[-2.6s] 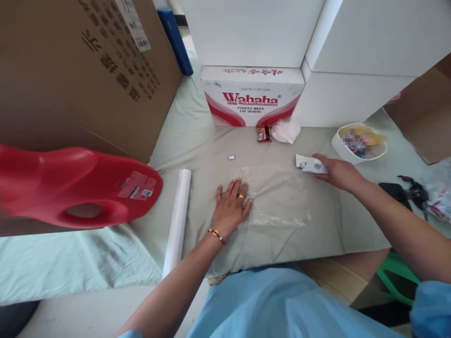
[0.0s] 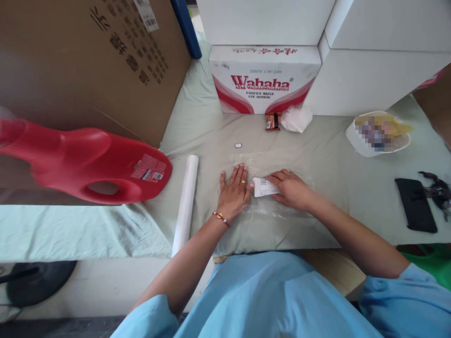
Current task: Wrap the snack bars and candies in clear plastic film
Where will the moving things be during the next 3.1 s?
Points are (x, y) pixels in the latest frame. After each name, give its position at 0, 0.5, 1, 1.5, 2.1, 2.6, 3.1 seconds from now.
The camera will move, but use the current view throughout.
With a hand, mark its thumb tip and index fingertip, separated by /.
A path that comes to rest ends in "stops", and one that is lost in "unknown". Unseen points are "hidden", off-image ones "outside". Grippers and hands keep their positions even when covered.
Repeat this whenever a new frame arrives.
white snack bar packets: (268, 187) (270, 190) (275, 188) (275, 188) (271, 190) (273, 191) (276, 194)
clear plastic film sheet: (272, 188) (272, 188) (272, 188) (272, 188) (277, 195) (282, 195) (283, 200)
left hand: (251, 185)/(247, 169) (243, 185)/(241, 169) (251, 221)/(250, 204) (230, 205)/(232, 214) (241, 192)/(240, 194) (240, 192)/(239, 188) (244, 186)/(246, 190)
right hand: (274, 194)/(264, 181) (281, 197)/(274, 183) (298, 217)/(292, 210) (309, 195)/(302, 195) (276, 199)/(270, 183) (280, 200)/(271, 186) (286, 200)/(276, 187)

